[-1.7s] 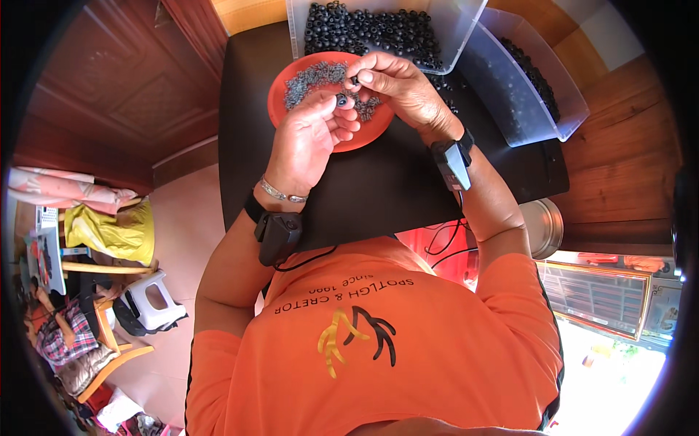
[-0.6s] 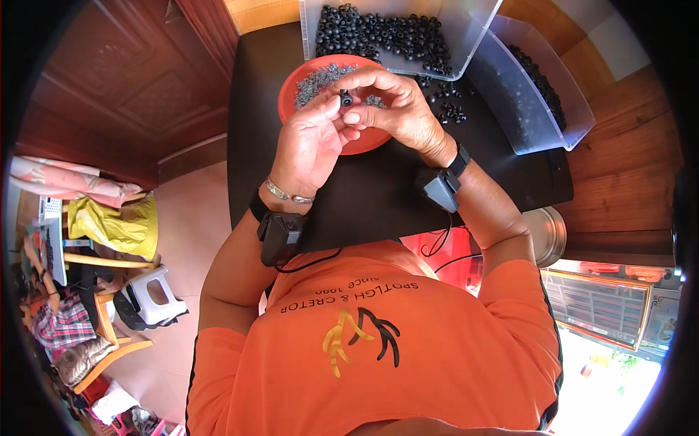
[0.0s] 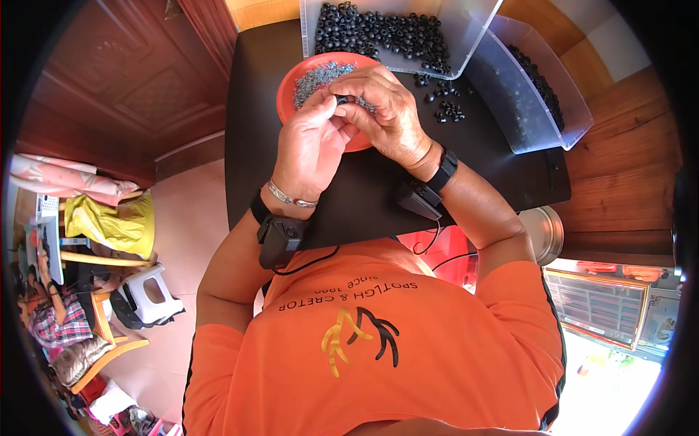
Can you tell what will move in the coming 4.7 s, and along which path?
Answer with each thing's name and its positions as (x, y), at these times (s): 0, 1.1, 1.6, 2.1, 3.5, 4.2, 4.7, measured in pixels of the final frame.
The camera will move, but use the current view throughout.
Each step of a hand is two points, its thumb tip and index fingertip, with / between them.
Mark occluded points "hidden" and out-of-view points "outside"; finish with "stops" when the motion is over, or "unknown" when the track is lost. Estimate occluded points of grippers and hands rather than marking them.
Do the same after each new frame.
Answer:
black round plastic cap: hidden hidden (395, 70) (351, 101) (339, 89) (296, 68) (327, 83)
left hand: (329, 94)/(347, 84) (313, 88)/(335, 93) (322, 91)/(343, 97) (338, 100)/(353, 96) (324, 86)/(337, 90) (283, 68)/(298, 69) (311, 81)/(328, 84)
right hand: (339, 111)/(338, 91) (447, 45)/(446, 39) (403, 76)/(400, 67) (353, 114)/(345, 84) (342, 100)/(337, 83) (339, 126)/(338, 117) (356, 95)/(351, 89)

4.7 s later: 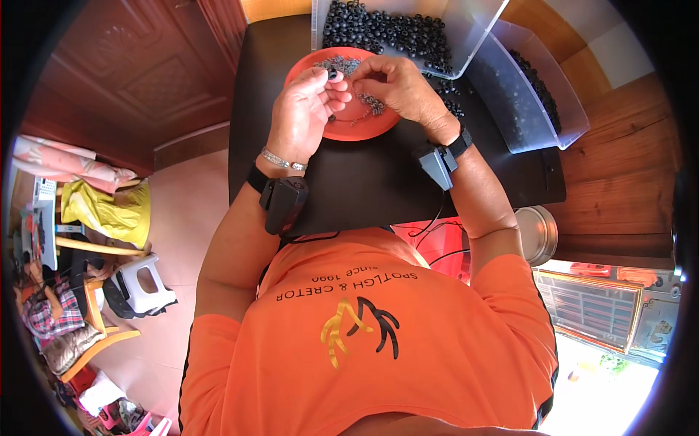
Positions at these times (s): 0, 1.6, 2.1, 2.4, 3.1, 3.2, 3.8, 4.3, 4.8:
black round plastic cap: (333, 74) (338, 70) (338, 76) (348, 84) stops
small black plastic insert: hidden hidden (356, 66) (357, 72) (351, 79) (351, 78) hidden hidden hidden
left hand: (318, 72)/(334, 75) (323, 70)/(341, 69) (323, 72)/(340, 79) (333, 79)/(350, 88) (335, 81)/(350, 86) (335, 81)/(349, 86) (330, 77)/(343, 80) stops
right hand: (360, 88)/(355, 82) (342, 113)/(336, 105) (364, 68)/(355, 60) (364, 73)/(356, 65) (360, 81)/(351, 72) (361, 81)/(351, 70) (349, 93)/(345, 71) (344, 94)/(344, 75) (352, 86)/(347, 74)

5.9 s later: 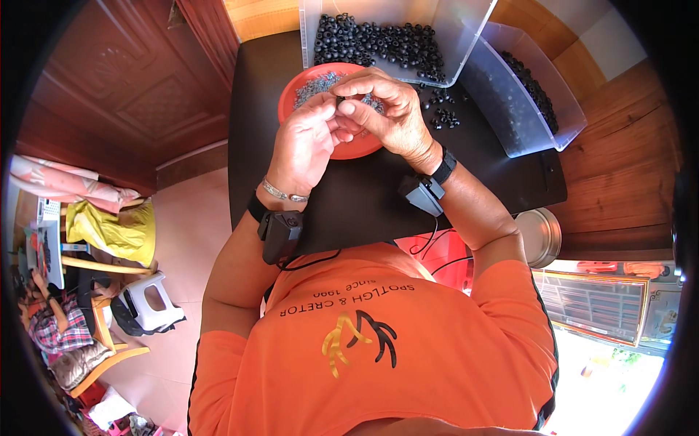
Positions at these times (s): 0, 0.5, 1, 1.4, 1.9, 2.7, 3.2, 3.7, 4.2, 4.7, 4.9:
black round plastic cap: hidden hidden hidden hidden hidden hidden hidden (411, 89) (355, 109) (353, 112) (349, 109)
left hand: (326, 98)/(338, 101) (322, 99)/(336, 99) (321, 98)/(337, 97) (320, 97)/(341, 93) (324, 95)/(347, 91) (320, 101)/(344, 95) (308, 95)/(325, 96) (313, 95)/(329, 100) (334, 104)/(351, 105) stops
right hand: (343, 112)/(337, 93) (342, 114)/(339, 94) (336, 116)/(336, 94) (339, 118)/(336, 94) (333, 121)/(337, 96) (343, 100)/(349, 85) (473, 42)/(475, 34) (419, 101)/(414, 89) (364, 115)/(356, 92) (358, 122)/(351, 98) (357, 121)/(350, 104)

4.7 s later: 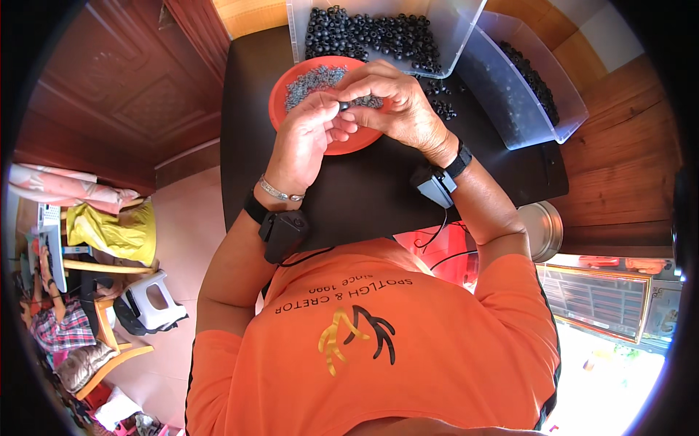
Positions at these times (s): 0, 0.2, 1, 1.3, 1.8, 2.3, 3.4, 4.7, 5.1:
black round plastic cap: (344, 106) (340, 103) (338, 103) (302, 86) (298, 84) (336, 101) (320, 96) (345, 110) (343, 113)
left hand: (329, 103)/(340, 103) (327, 102)/(340, 103) (324, 100)/(338, 101) (291, 85)/(306, 89) (287, 83)/(300, 86) (322, 99)/(335, 101) (308, 94)/(321, 99) (330, 106)/(342, 112) (330, 103)/(341, 113)
right hand: (350, 116)/(341, 92) (348, 115)/(341, 98) (344, 112)/(336, 97) (355, 89)/(349, 78) (348, 132)/(343, 128) (353, 91)/(346, 84) (415, 80)/(414, 76) (358, 104)/(346, 98) (357, 110)/(346, 102)

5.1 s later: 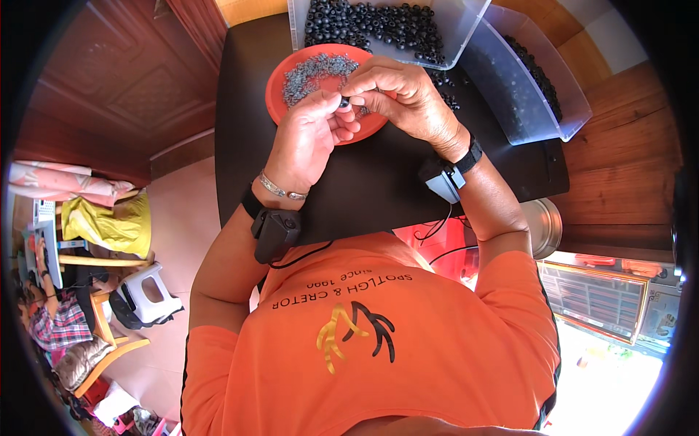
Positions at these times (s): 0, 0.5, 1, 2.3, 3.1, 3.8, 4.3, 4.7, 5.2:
black round plastic cap: hidden hidden hidden hidden (374, 76) (343, 92) stops
left hand: (330, 92)/(342, 102) (324, 87)/(339, 89) (321, 86)/(334, 83) (305, 82)/(327, 87) (323, 90)/(344, 95) (330, 92)/(342, 96) (329, 91)/(346, 92) stops
right hand: (359, 99)/(347, 91) (345, 111)/(337, 88) (344, 105)/(341, 82) (527, 26)/(534, 17) (381, 83)/(369, 70) (354, 103)/(340, 85) (351, 105)/(342, 86) stops

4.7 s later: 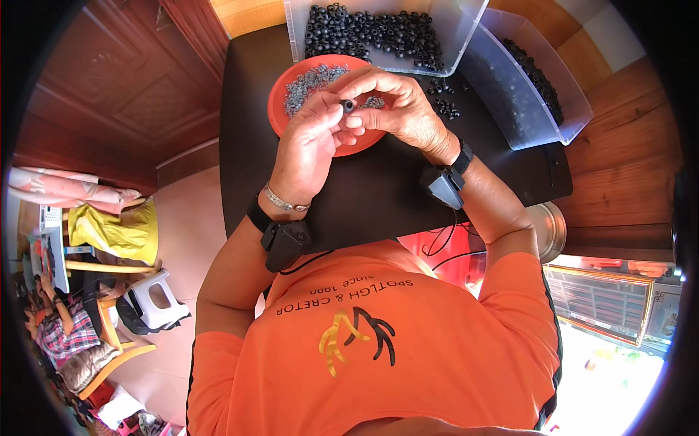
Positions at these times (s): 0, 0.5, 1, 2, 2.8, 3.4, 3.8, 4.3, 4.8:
black round plastic cap: (347, 106) (344, 106) (343, 105) (330, 99) (305, 88) (324, 95) (340, 104) (334, 105) (331, 107)
left hand: (333, 106)/(347, 104) (328, 104)/(345, 103) (328, 104)/(344, 104) (314, 95)/(335, 101) (292, 89)/(310, 94) (308, 94)/(326, 100) (323, 102)/(340, 103) (320, 102)/(339, 101) (317, 102)/(332, 103)
right hand: (352, 121)/(342, 99) (348, 121)/(340, 101) (348, 118)/(340, 99) (366, 90)/(359, 86) (363, 122)/(362, 115) (358, 94)/(349, 87) (354, 99)/(343, 91) (349, 107)/(339, 98) (341, 113)/(336, 104)

